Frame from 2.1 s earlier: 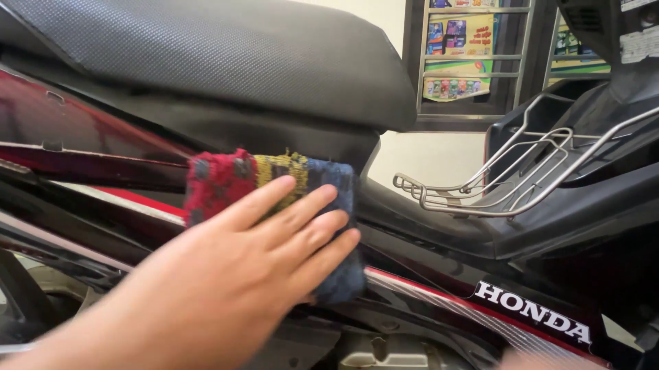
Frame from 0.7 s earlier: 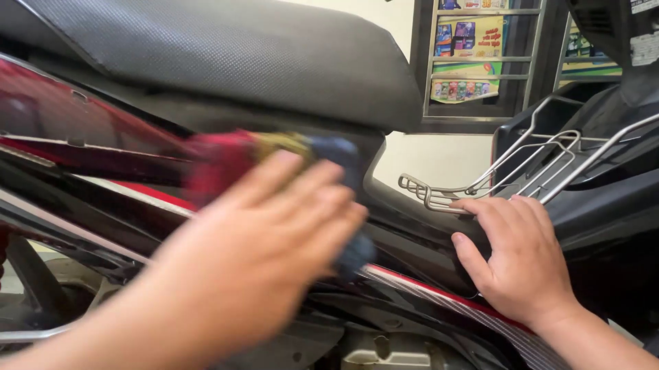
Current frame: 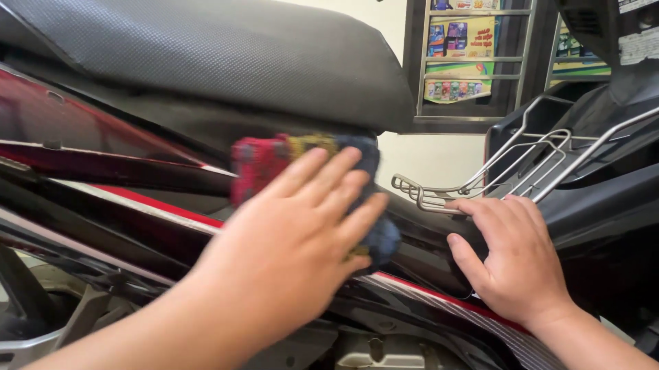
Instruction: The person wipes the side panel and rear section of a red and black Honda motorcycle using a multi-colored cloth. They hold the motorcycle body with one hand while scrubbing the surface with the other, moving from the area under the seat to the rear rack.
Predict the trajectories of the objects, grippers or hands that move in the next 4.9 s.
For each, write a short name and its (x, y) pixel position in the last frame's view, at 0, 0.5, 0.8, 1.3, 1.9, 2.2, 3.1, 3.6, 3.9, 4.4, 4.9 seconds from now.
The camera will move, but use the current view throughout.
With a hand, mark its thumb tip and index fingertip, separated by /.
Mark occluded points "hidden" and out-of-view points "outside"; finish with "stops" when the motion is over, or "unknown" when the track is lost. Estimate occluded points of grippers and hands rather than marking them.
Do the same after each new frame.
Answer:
red, yellow and blue cloth: (312, 197) (286, 209) (309, 219) (314, 234) (204, 205) (314, 221) (333, 208) (332, 206) (258, 193) (253, 207) (254, 203)
left hand: (368, 262)/(375, 197) (344, 279)/(360, 212) (368, 275)/(376, 213) (359, 286)/(376, 233) (289, 258)/(302, 201) (334, 284)/(382, 220) (384, 275)/(386, 196) (382, 276)/(388, 199) (328, 271)/(342, 198) (320, 258)/(338, 201) (346, 239)/(331, 184)

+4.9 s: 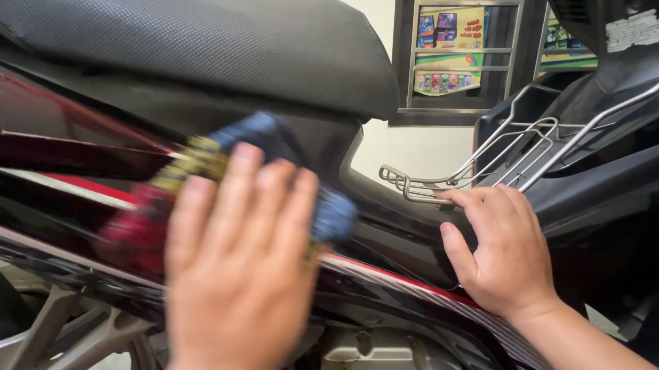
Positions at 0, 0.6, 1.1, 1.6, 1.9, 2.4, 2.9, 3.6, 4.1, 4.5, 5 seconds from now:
red, yellow and blue cloth: (229, 200) (265, 219) (233, 208) (216, 203) (305, 211) (317, 197) (333, 207) (219, 213) (189, 199) (184, 191) (196, 196)
left hand: (328, 236)/(312, 178) (334, 253)/(328, 193) (313, 236)/(305, 180) (277, 268)/(309, 199) (342, 284)/(376, 222) (370, 261)/(375, 189) (378, 275)/(389, 207) (289, 265)/(314, 206) (312, 232)/(282, 170) (302, 229)/(273, 164) (311, 227)/(287, 167)

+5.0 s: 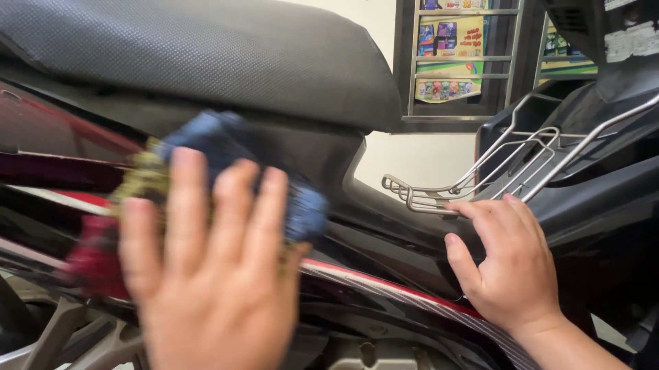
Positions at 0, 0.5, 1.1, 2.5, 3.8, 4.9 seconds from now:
red, yellow and blue cloth: (198, 208) (241, 219) (320, 214) (298, 227) (242, 215) (294, 234)
left hand: (311, 237)/(287, 178) (328, 262)/(329, 205) (369, 278)/(378, 207) (335, 287)/(364, 227) (344, 245)/(329, 188) (324, 294)/(364, 235)

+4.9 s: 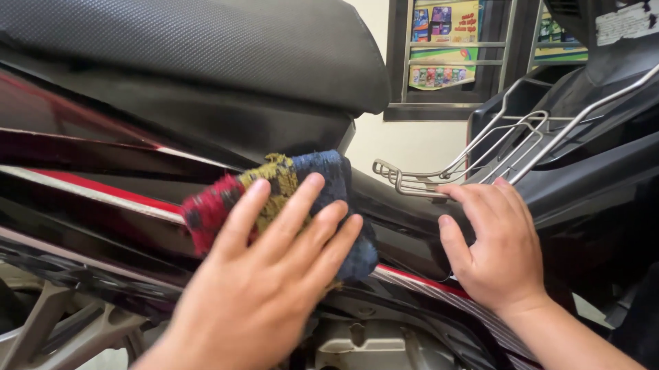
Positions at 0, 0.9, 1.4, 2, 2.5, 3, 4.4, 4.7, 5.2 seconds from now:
red, yellow and blue cloth: (283, 218) (318, 189) (327, 201) (314, 199) (280, 220) (247, 212) (271, 185) (319, 184) (325, 200)
left hand: (313, 277)/(353, 219) (373, 245)/(371, 177) (377, 270)/(385, 197) (363, 258)/(372, 196) (313, 270)/(348, 216) (324, 251)/(332, 198) (342, 263)/(354, 184) (379, 249)/(381, 181) (374, 275)/(388, 203)

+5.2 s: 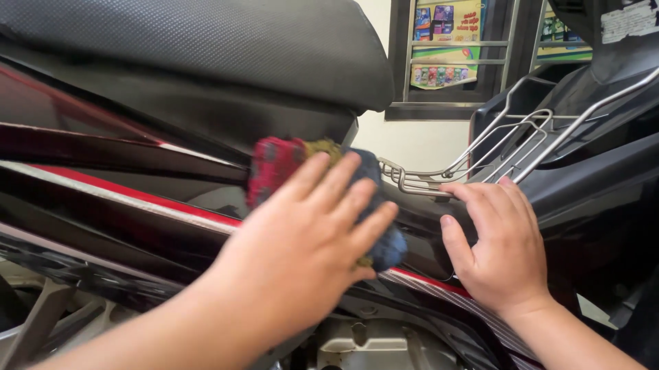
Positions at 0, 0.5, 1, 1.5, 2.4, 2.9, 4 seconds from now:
red, yellow and blue cloth: (324, 200) (303, 183) (311, 210) (314, 226) (302, 222) (289, 224) (239, 182)
left hand: (373, 275)/(388, 203) (369, 250)/(367, 177) (349, 265)/(373, 208) (346, 269)/(370, 211) (370, 257)/(361, 200) (345, 258)/(356, 205) (314, 266)/(329, 180)

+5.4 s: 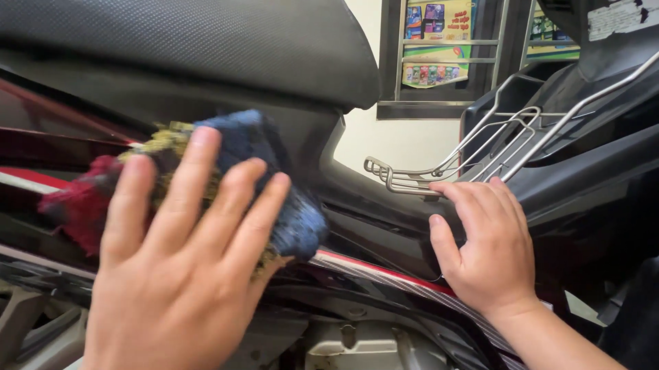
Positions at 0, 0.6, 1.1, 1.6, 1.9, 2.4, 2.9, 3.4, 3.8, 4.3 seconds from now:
red, yellow and blue cloth: (187, 195) (257, 208) (285, 222) (244, 213) (277, 221) (277, 217) (292, 188) (316, 199) (299, 196) (286, 195)
left hand: (287, 247)/(291, 185) (323, 249)/(326, 191) (336, 265)/(349, 205) (318, 255)/(322, 195) (335, 253)/(340, 199) (321, 270)/(349, 211) (349, 246)/(354, 179) (360, 269)/(377, 199) (355, 263)/(364, 194) (344, 251)/(355, 187)

